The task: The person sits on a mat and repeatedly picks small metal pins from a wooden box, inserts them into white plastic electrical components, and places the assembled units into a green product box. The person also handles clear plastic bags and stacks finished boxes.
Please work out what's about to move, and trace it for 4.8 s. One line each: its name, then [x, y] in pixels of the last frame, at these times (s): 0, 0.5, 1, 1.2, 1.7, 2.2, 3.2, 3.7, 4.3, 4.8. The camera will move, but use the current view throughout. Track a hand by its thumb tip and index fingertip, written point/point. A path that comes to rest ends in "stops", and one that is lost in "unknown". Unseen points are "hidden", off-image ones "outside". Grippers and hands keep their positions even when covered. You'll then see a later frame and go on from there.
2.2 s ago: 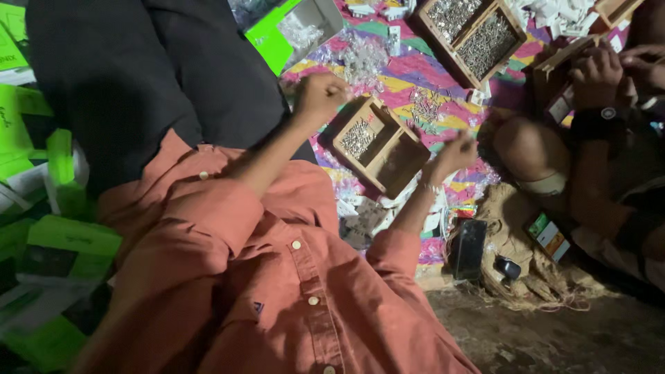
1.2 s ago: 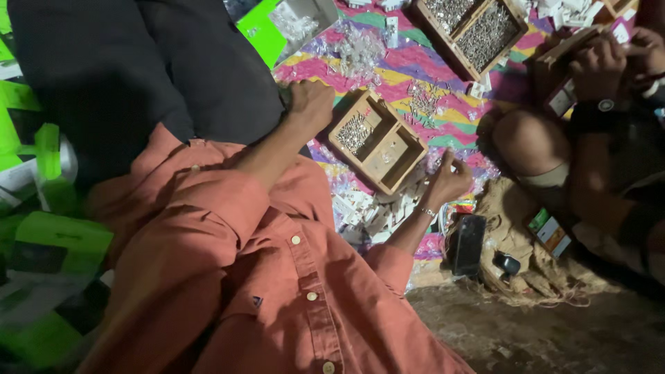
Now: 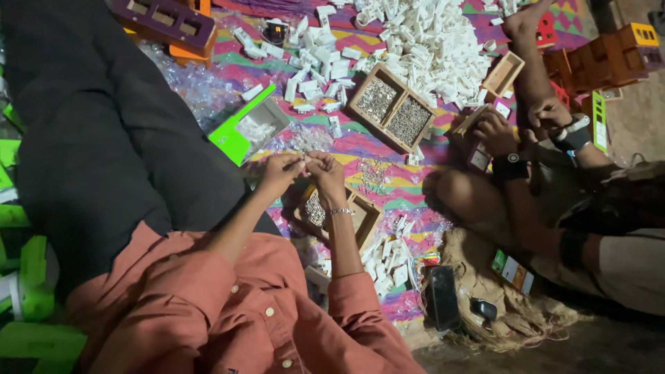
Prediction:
small white plastic component: [306, 159] [306, 158] [288, 149] [297, 154] [298, 164] [304, 162] [306, 168] [303, 170] [308, 163] [296, 160]
left hand: [304, 162]/[306, 161] [302, 160]/[304, 164] [291, 151]/[292, 146] [295, 151]/[297, 149] [297, 159]/[298, 158] [304, 163]/[305, 158] [303, 169]/[305, 166] [299, 171]/[297, 168] [303, 166]/[303, 155] [296, 158]/[295, 160]
right hand: [309, 159]/[310, 153] [309, 157]/[312, 151] [309, 170]/[310, 159] [308, 168]/[309, 154] [303, 173]/[298, 160] [308, 167]/[303, 160] [309, 177]/[304, 165] [300, 167]/[299, 161] [333, 150]/[326, 150] [302, 154]/[298, 163]

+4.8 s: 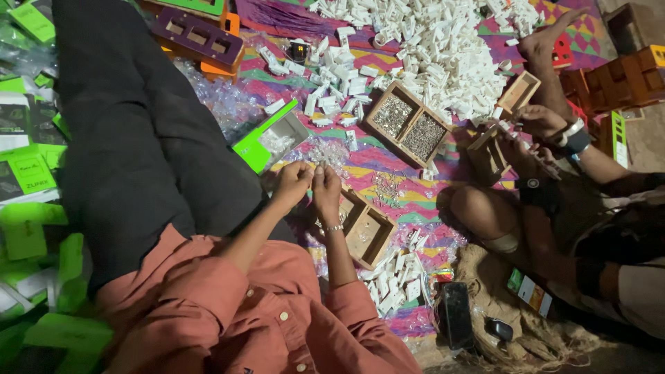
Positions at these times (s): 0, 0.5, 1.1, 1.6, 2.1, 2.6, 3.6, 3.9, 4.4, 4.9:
small white plastic component: hidden hidden hidden hidden hidden [329, 175] [316, 164] [320, 172] [325, 179] hidden
left hand: [313, 170]/[311, 172] [286, 150]/[290, 151] [337, 210]/[338, 209] [328, 219]/[335, 218] [336, 208]/[327, 206] [329, 187]/[327, 179] [313, 165]/[318, 159] [316, 174]/[316, 173] [323, 180]/[324, 175] [343, 186]/[333, 183]
right hand: [319, 166]/[315, 175] [291, 193]/[292, 190] [376, 197]/[369, 196] [351, 177]/[357, 171] [349, 160]/[355, 163] [335, 173]/[336, 167] [333, 184]/[328, 182] [327, 184]/[329, 170] [323, 180]/[320, 174] [343, 179]/[347, 164]

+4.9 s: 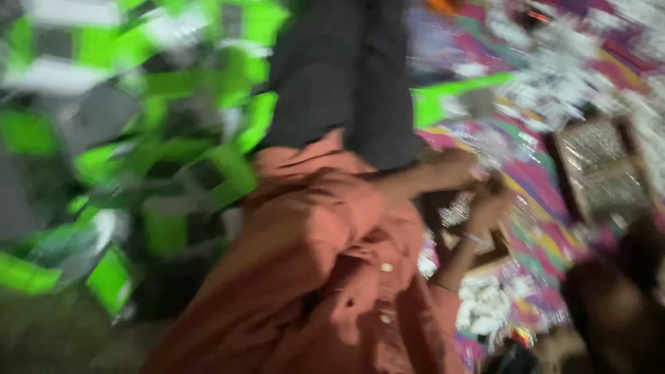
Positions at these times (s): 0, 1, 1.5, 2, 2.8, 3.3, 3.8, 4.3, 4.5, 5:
small yellow-handled screwdriver: hidden hidden hidden hidden hidden hidden [207, 136] [226, 137] [235, 137] [247, 145]
left hand: [478, 186]/[469, 176] [508, 191]/[516, 195] [517, 196]/[523, 200] [530, 194]/[537, 196] [549, 178]/[554, 178] [487, 201]/[491, 200] [422, 239]/[425, 237] [386, 276]/[389, 274] [377, 277]/[379, 275] [369, 279]/[370, 277]
right hand: [481, 178]/[495, 167] [486, 173]/[476, 175] [489, 164]/[486, 172] [495, 156]/[497, 169] [543, 155]/[547, 179] [275, 120]/[274, 105] [194, 186]/[165, 186] [200, 143]/[196, 133] [223, 118]/[222, 109] [241, 114]/[250, 108]

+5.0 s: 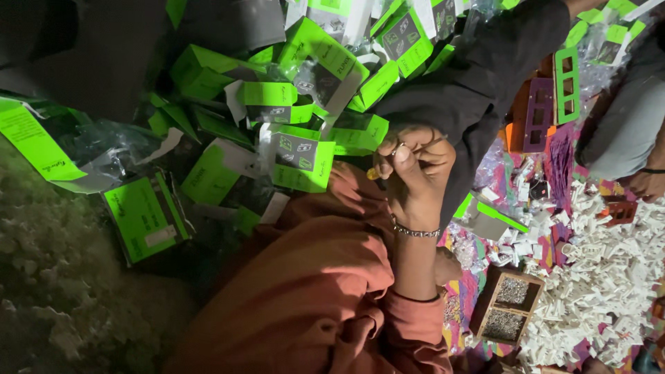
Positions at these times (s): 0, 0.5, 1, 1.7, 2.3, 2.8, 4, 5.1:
small yellow-handled screwdriver: [375, 172] [385, 166] [487, 250] [427, 268] hidden hidden hidden hidden
left hand: [314, 300]/[313, 298] [383, 276]/[381, 272] [444, 280]/[440, 274] [432, 257]/[426, 252] [425, 258]/[421, 253] [441, 251]/[435, 245] [406, 273]/[408, 271] [394, 262]/[392, 264]
right hand: [400, 150]/[401, 145] [386, 166]/[386, 161] [526, 225]/[521, 223] [426, 259]/[423, 259] [423, 254]/[414, 254] [442, 247]/[434, 241] [428, 358]/[420, 352] [424, 334]/[420, 333]

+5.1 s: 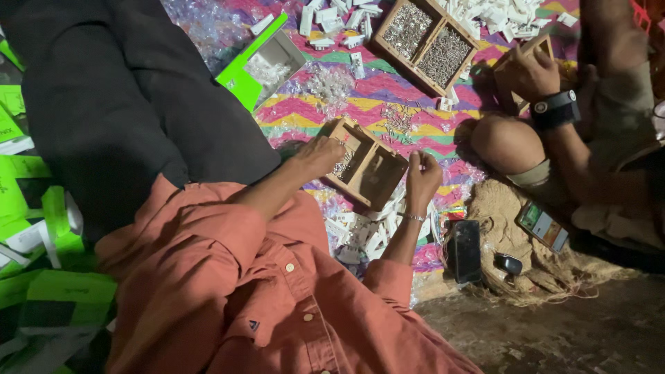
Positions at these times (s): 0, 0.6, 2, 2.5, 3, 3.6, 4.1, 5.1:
left hand: [329, 156]/[332, 158] [327, 164]/[331, 163] [322, 134]/[326, 120] [326, 123]/[327, 118] [330, 134]/[332, 128] [330, 133]/[333, 131] [327, 134]/[334, 130] [331, 139]/[336, 131]
right hand: [415, 153]/[416, 155] [330, 110]/[331, 101] [330, 126]/[329, 121] [324, 133]/[326, 129] [341, 123]/[335, 125] [340, 132]/[341, 134] [332, 141]/[337, 121] [471, 126]/[459, 116]

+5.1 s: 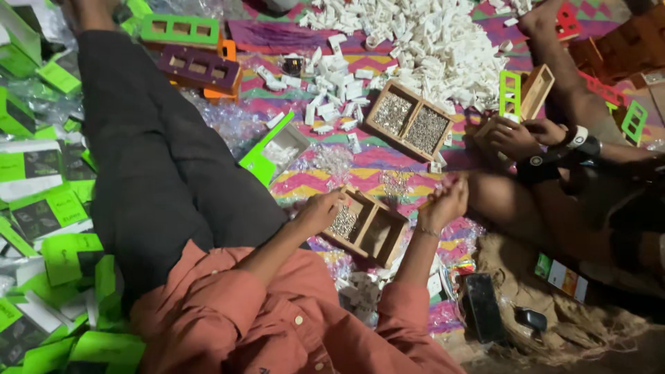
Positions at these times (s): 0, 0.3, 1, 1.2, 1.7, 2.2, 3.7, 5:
left hand: [338, 206]/[341, 198] [342, 207]/[341, 203] [344, 209]/[348, 207] [342, 211]/[349, 206] [336, 217]/[346, 209] [343, 224]/[347, 222] [333, 223]/[342, 219] [327, 193]/[331, 186]
right hand: [462, 184]/[450, 177] [433, 207]/[415, 207] [362, 205]/[358, 207] [369, 207]/[365, 212] [373, 206]/[368, 212] [359, 186]/[361, 183] [318, 185]/[328, 179] [322, 184]/[325, 178]

